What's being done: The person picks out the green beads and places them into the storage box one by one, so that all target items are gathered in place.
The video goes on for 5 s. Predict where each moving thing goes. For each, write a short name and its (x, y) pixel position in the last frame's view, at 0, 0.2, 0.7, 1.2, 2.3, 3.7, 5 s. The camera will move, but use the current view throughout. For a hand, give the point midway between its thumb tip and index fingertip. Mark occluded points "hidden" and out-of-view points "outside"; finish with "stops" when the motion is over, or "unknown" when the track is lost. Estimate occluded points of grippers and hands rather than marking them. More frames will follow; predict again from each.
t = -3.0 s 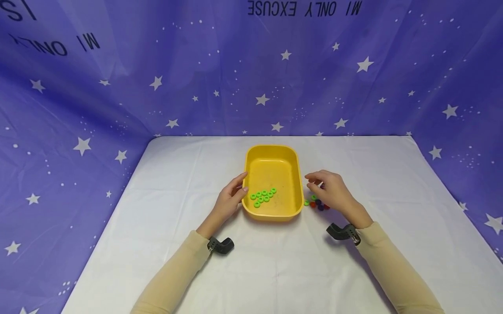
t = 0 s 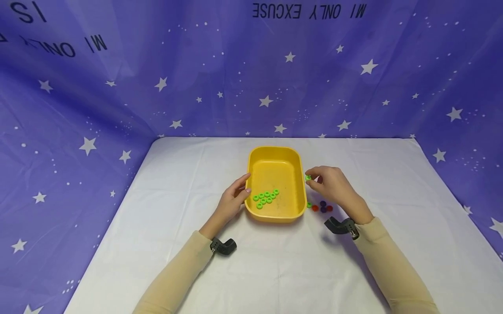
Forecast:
green ring bead: (308, 178) (298, 175) (279, 179) (275, 186) (278, 191) hidden (278, 192)
right hand: (306, 179) (297, 177) (276, 181) (272, 187) (279, 192) (273, 185) (310, 190)

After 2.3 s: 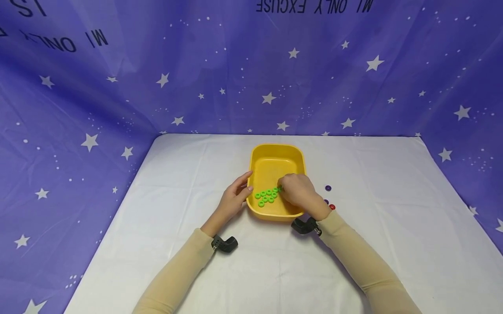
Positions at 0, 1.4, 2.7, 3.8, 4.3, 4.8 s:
green ring bead: (312, 204) (312, 204) (312, 204) (311, 200) (312, 198) (313, 193)
right hand: (281, 190) (275, 183) (312, 189) (310, 202) (310, 201) (312, 195)

